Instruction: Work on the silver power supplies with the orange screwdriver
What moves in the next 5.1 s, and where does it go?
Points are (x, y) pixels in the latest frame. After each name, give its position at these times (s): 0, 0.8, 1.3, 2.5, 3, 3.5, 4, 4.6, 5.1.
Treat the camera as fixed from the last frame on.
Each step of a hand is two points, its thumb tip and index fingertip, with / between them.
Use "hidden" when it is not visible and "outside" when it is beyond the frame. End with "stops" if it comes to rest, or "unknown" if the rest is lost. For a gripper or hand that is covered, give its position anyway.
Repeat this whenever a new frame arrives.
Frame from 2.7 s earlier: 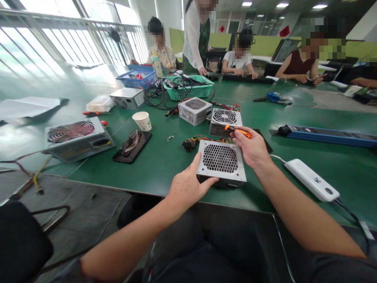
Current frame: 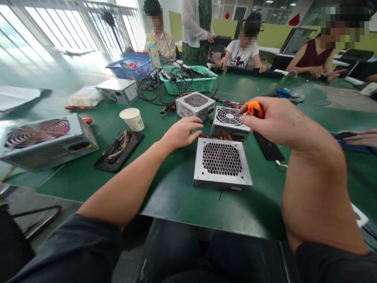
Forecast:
orange and black screwdriver: (253, 109) (241, 138) (242, 137) (255, 123) (270, 113) (259, 111) (254, 140) (269, 113) (244, 115)
silver power supply with honeycomb grille: (222, 162) (222, 162) (222, 162) (223, 162) (222, 161) (222, 161) (219, 157) (221, 151) (221, 151)
left hand: (201, 133)/(204, 130) (200, 161)/(212, 141) (199, 160)/(212, 144) (197, 161)/(212, 143) (200, 159)/(213, 143) (199, 160)/(209, 131) (206, 185)/(200, 136) (198, 177)/(206, 130) (202, 175)/(206, 133)
right hand: (239, 119)/(242, 119) (233, 148)/(244, 153) (234, 146)/(243, 150) (246, 128)/(254, 132) (250, 113)/(251, 110) (251, 116)/(258, 106) (257, 134)/(253, 140) (259, 111)/(266, 109) (233, 127)/(237, 103)

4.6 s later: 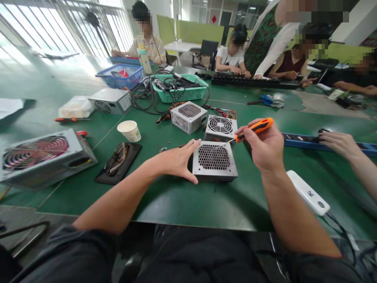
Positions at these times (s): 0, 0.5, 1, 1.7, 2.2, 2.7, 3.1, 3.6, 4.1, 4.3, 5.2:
orange and black screwdriver: (250, 131) (231, 133) (226, 141) (224, 155) (224, 155) (225, 153) (227, 155) (225, 160) (251, 129) (250, 142) (243, 147)
left hand: (196, 184)/(200, 141) (199, 181)/(200, 143) (194, 180)/(199, 142) (198, 175)/(199, 141) stops
right hand: (242, 131)/(248, 127) (223, 142)/(225, 123) (220, 148)/(221, 134) (222, 161)/(217, 157) (222, 158)/(217, 155) (223, 157)/(217, 153) (225, 157)/(216, 155) (228, 159)/(216, 160) (243, 137)/(247, 120) (244, 147)/(246, 137) (239, 153)/(237, 146)

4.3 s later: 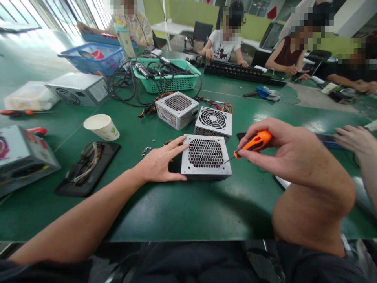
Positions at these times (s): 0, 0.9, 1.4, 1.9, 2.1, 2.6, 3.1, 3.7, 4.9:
orange and black screwdriver: (250, 145) (241, 150) (247, 132) (206, 152) (201, 164) (209, 143) (199, 160) (204, 150) (211, 145)
right hand: (243, 152)/(245, 139) (236, 158)/(233, 148) (231, 145)/(239, 119) (202, 163)/(198, 140) (200, 171)/(189, 157) (203, 151)/(203, 127) (200, 168)/(185, 145) (198, 160)/(195, 137) (202, 156)/(204, 131)

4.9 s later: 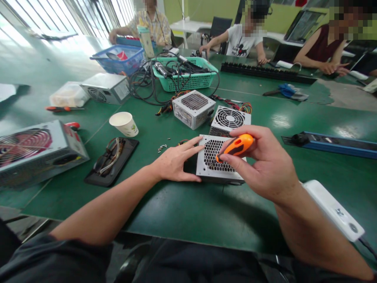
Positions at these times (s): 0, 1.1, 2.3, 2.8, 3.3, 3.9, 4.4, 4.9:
orange and black screwdriver: (233, 149) (268, 119) (256, 119) (264, 119) (254, 124) (252, 122) (262, 136) (262, 145)
right hand: (222, 160)/(227, 133) (257, 122)/(270, 107) (247, 123)/(253, 105) (255, 123)/(265, 100) (244, 130)/(248, 115) (244, 128)/(249, 101) (251, 145)/(257, 128) (251, 156)/(254, 142)

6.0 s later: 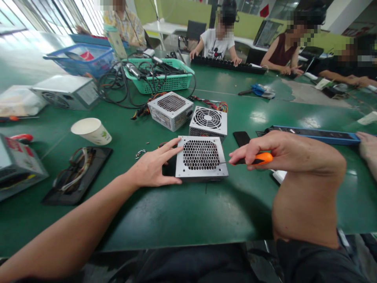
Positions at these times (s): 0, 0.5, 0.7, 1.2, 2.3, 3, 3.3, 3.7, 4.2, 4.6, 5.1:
orange and black screwdriver: (252, 160) (247, 157) (243, 148) (230, 131) (202, 147) (254, 122) (254, 128) (251, 137) (243, 147) (225, 160) (239, 143)
left hand: (180, 182)/(185, 146) (180, 182)/(185, 147) (181, 182)/(185, 147) (181, 183)/(185, 147) (181, 183)/(184, 147) (213, 190)/(209, 169) (221, 182)/(210, 169) (219, 179)/(210, 176) (220, 179)/(209, 175) (220, 176)/(206, 173) (217, 175)/(206, 171)
right hand: (250, 170)/(250, 168) (245, 170)/(239, 163) (237, 163)/(231, 153) (217, 143)/(225, 121) (193, 160)/(198, 143) (239, 130)/(246, 114) (240, 137)/(245, 124) (240, 147)/(242, 137) (235, 159)/(234, 151) (222, 167)/(224, 165) (232, 153)/(232, 146)

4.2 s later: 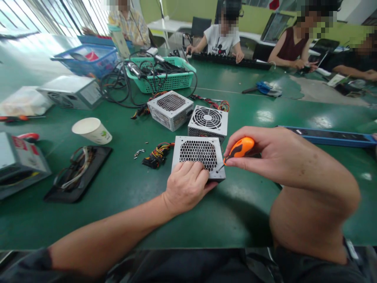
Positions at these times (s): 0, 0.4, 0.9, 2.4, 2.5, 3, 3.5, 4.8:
orange and black screwdriver: (238, 151) (218, 164) (235, 146) (244, 121) (244, 113) (212, 104) (221, 112) (216, 115)
left hand: (216, 182)/(205, 177) (216, 179)/(203, 175) (213, 178)/(202, 173) (208, 178)/(206, 170) (210, 184)/(211, 177) (217, 218)/(220, 191) (217, 209)/(219, 191) (217, 209)/(219, 191)
right hand: (229, 163)/(229, 154) (215, 171)/(217, 169) (227, 156)/(228, 149) (230, 132)/(240, 109) (229, 124)/(243, 101) (203, 111)/(208, 95) (211, 118)/(215, 106) (203, 127)/(212, 109)

